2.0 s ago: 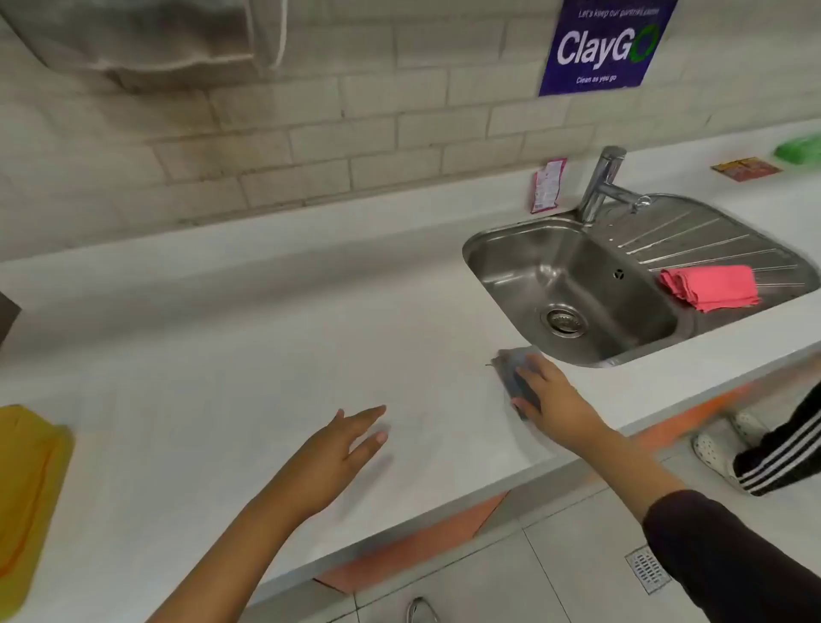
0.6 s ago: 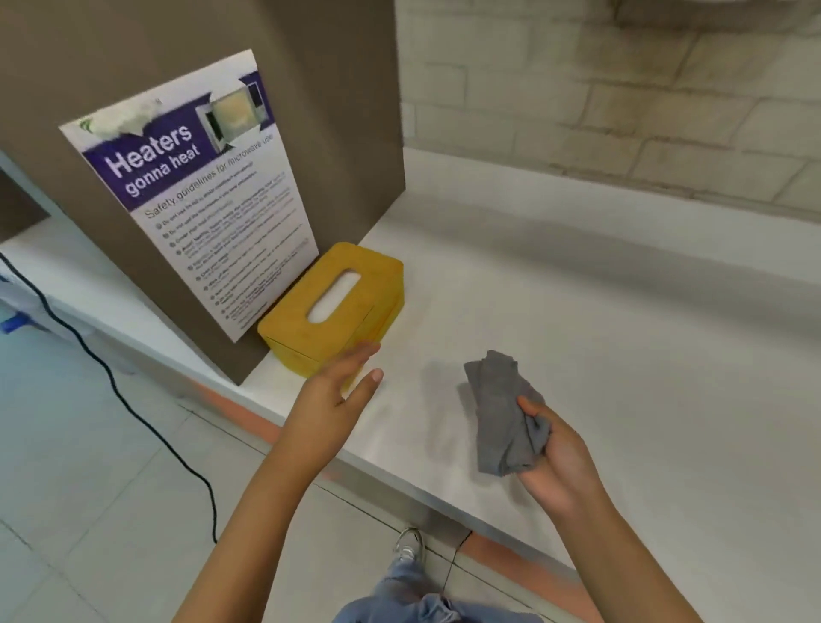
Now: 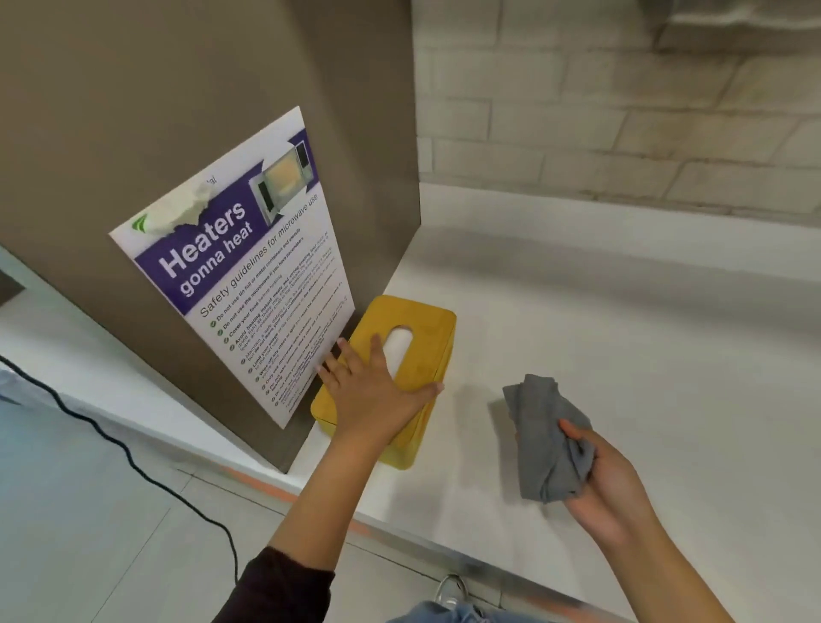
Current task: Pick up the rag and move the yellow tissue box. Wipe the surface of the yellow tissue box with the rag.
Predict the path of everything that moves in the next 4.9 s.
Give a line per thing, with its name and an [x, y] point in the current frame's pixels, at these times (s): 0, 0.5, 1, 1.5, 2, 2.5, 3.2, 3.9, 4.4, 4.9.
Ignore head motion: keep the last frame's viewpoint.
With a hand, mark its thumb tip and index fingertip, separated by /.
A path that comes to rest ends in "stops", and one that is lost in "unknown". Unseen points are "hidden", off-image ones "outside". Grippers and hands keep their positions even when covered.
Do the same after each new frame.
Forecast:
gray rag: [546, 438] [580, 443] [736, 510] [768, 436] [684, 396] [676, 395] [656, 413] [669, 405] [657, 411] [650, 417]
yellow tissue box: [389, 375] [389, 382] [521, 455] [543, 448] [527, 433] [536, 431] [545, 432] [544, 434] [544, 433] [551, 434]
left hand: [440, 379]/[372, 328] [448, 384]/[387, 322] [602, 461]/[583, 377] [627, 417]/[631, 404] [577, 370]/[578, 359] [551, 375]/[574, 375] [552, 376]/[582, 381] stops
right hand: [559, 424]/[533, 404] [591, 430]/[563, 405] [747, 494]/[729, 479] [750, 452]/[752, 423] [691, 425]/[705, 365] [677, 415]/[680, 358] [656, 430]/[658, 379] [673, 428]/[669, 369] [670, 434]/[656, 377] [665, 434]/[651, 383]

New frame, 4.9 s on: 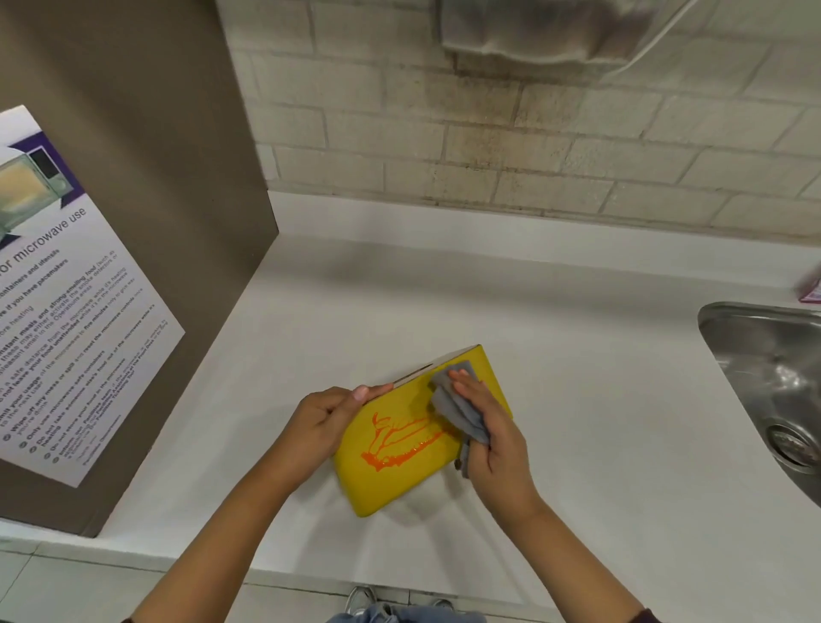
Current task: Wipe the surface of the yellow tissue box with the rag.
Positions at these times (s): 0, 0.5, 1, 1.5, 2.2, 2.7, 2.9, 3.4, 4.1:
gray rag: [457, 406] [440, 415] [425, 419] [416, 428] [423, 416] [414, 424] [391, 417] [396, 416] [365, 427]
left hand: [365, 387]/[393, 386] [362, 378]/[394, 385] [358, 377]/[390, 380] [355, 378]/[391, 383] [356, 379]/[389, 384] [351, 379]/[391, 383] [346, 377]/[383, 390] [348, 375]/[385, 380] [347, 376]/[372, 406]
right hand: [471, 419]/[454, 375] [456, 422]/[438, 383] [440, 427]/[422, 388] [434, 442]/[410, 395] [435, 422]/[424, 379] [426, 432]/[410, 393] [404, 422]/[392, 384] [411, 421]/[399, 381] [380, 434]/[357, 399]

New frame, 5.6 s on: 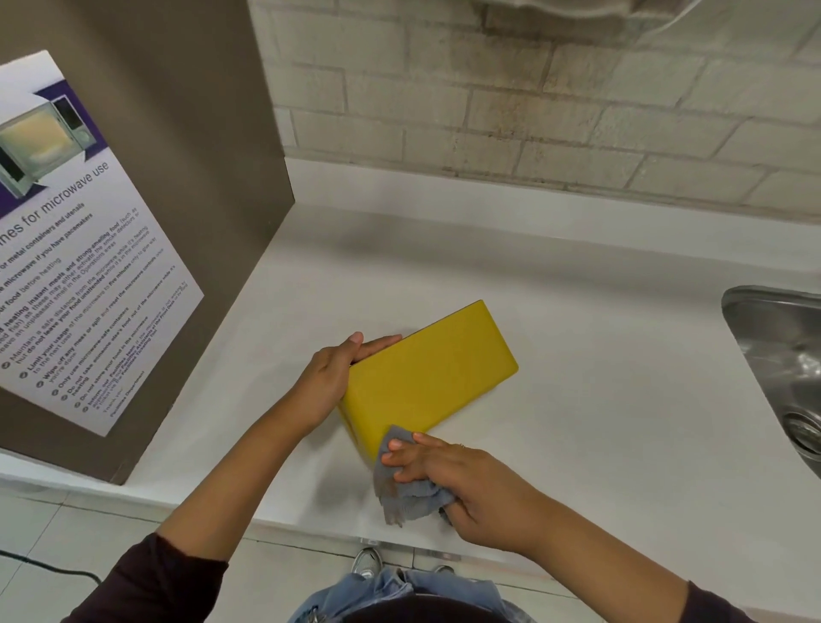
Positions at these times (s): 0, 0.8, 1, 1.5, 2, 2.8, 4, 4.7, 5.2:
gray rag: [407, 486] [530, 435] [538, 441] [539, 412] [532, 425] [528, 413] [574, 412] [501, 427] [504, 426]
yellow tissue box: [426, 379] [416, 381] [421, 384] [435, 386] [426, 346] [392, 340] stops
left hand: [360, 330]/[404, 337] [412, 327]/[413, 340] [432, 315]/[433, 348] [455, 295]/[437, 349] [424, 278]/[429, 296] [334, 319]/[365, 307] [336, 327]/[359, 310] stops
right hand: [439, 481]/[397, 466] [561, 402]/[512, 379] [576, 395]/[500, 398] [591, 367]/[526, 348] [573, 360]/[496, 350] [545, 396]/[522, 374] [605, 389]/[594, 338] [486, 471]/[476, 453] [482, 446]/[468, 446]

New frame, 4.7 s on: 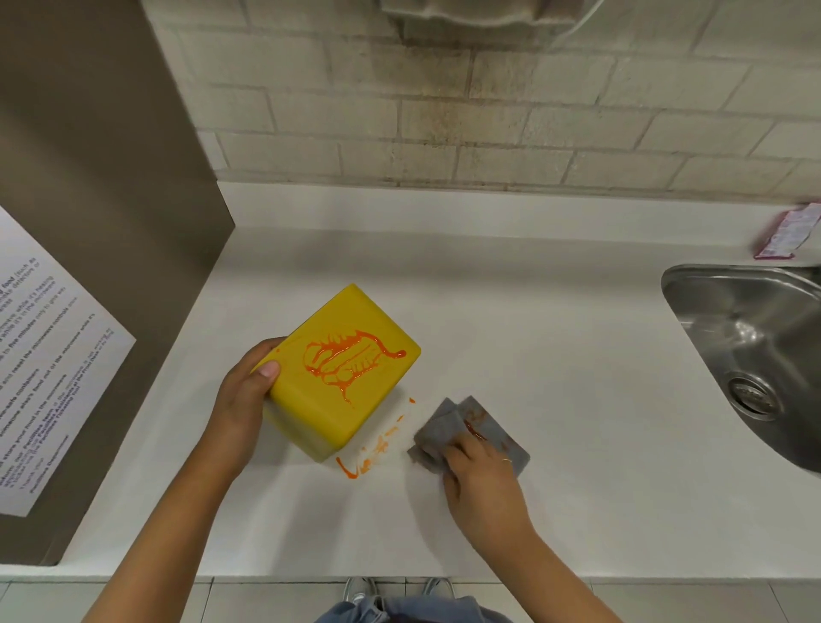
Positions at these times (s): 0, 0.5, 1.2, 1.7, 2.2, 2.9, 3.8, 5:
gray rag: [464, 437] [462, 440] [466, 456] [465, 455] [436, 451] [468, 379] [379, 362] [343, 391]
yellow tissue box: [337, 371] [338, 372] [339, 373] [339, 375] [343, 376] [359, 398] [333, 405] [339, 391]
left hand: [272, 363]/[299, 340] [272, 366]/[296, 340] [275, 365]/[302, 342] [273, 367]/[299, 344] [275, 371]/[302, 346] [294, 379]/[327, 357] [294, 374]/[330, 354] [290, 372]/[323, 356]
right hand: [454, 484]/[443, 468] [443, 463]/[428, 466] [514, 429]/[505, 417] [505, 447]/[511, 449] [431, 476]/[433, 429] [480, 369]/[485, 367] [396, 353]/[378, 308] [360, 386]/[335, 342]

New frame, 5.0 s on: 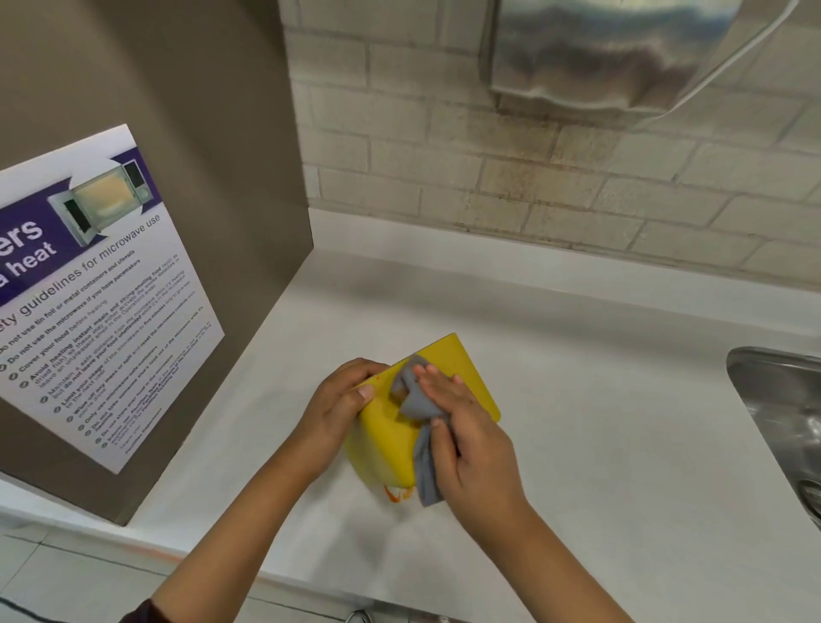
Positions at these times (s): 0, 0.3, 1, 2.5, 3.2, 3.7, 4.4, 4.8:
gray rag: [421, 411] [409, 400] [407, 423] [515, 404] [408, 467] [482, 395] [400, 403] [394, 391]
yellow tissue box: [413, 411] [412, 410] [420, 395] [401, 382] [361, 394] [356, 421] [348, 429] [351, 431]
left hand: [373, 385]/[403, 376] [366, 373]/[400, 374] [350, 353]/[395, 373] [369, 343]/[383, 356] [340, 358]/[339, 377] [292, 418]/[313, 401] [311, 405]/[322, 397] [310, 408]/[321, 395]
right hand: [436, 409]/[421, 365] [419, 386]/[405, 345] [419, 419]/[392, 387] [532, 395]/[517, 388] [386, 442]/[365, 407] [495, 373]/[485, 377] [404, 388]/[406, 348] [396, 391]/[389, 354]

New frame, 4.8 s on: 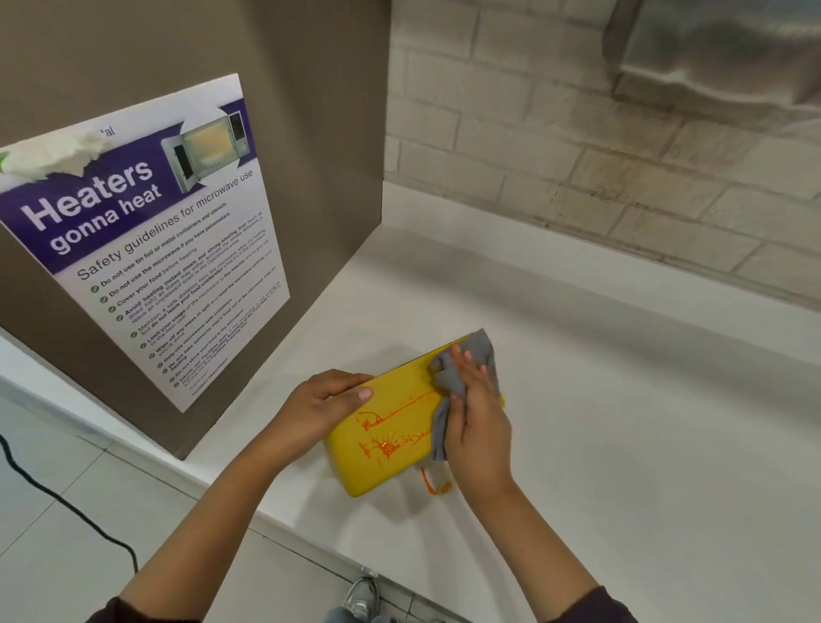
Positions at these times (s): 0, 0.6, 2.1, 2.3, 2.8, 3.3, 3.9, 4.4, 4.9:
gray rag: [455, 385] [443, 403] [445, 405] [421, 394] [397, 407] [392, 408] [407, 489] [495, 475] [456, 400]
yellow tissue box: [405, 417] [412, 415] [416, 405] [423, 401] [421, 396] [417, 393] stops
left hand: [368, 387]/[380, 376] [370, 383]/[382, 375] [370, 368]/[384, 369] [369, 366]/[380, 370] [368, 356]/[383, 370] [349, 347]/[383, 365] [359, 355]/[382, 366] [360, 356]/[373, 370] [372, 357]/[375, 370]
right hand: [457, 386]/[456, 346] [445, 401]/[438, 355] [456, 402]/[447, 370] [428, 393]/[426, 354] [405, 406]/[399, 365] [399, 402]/[386, 366] [411, 473]/[385, 448] [499, 436]/[473, 425] [462, 372]/[455, 379]

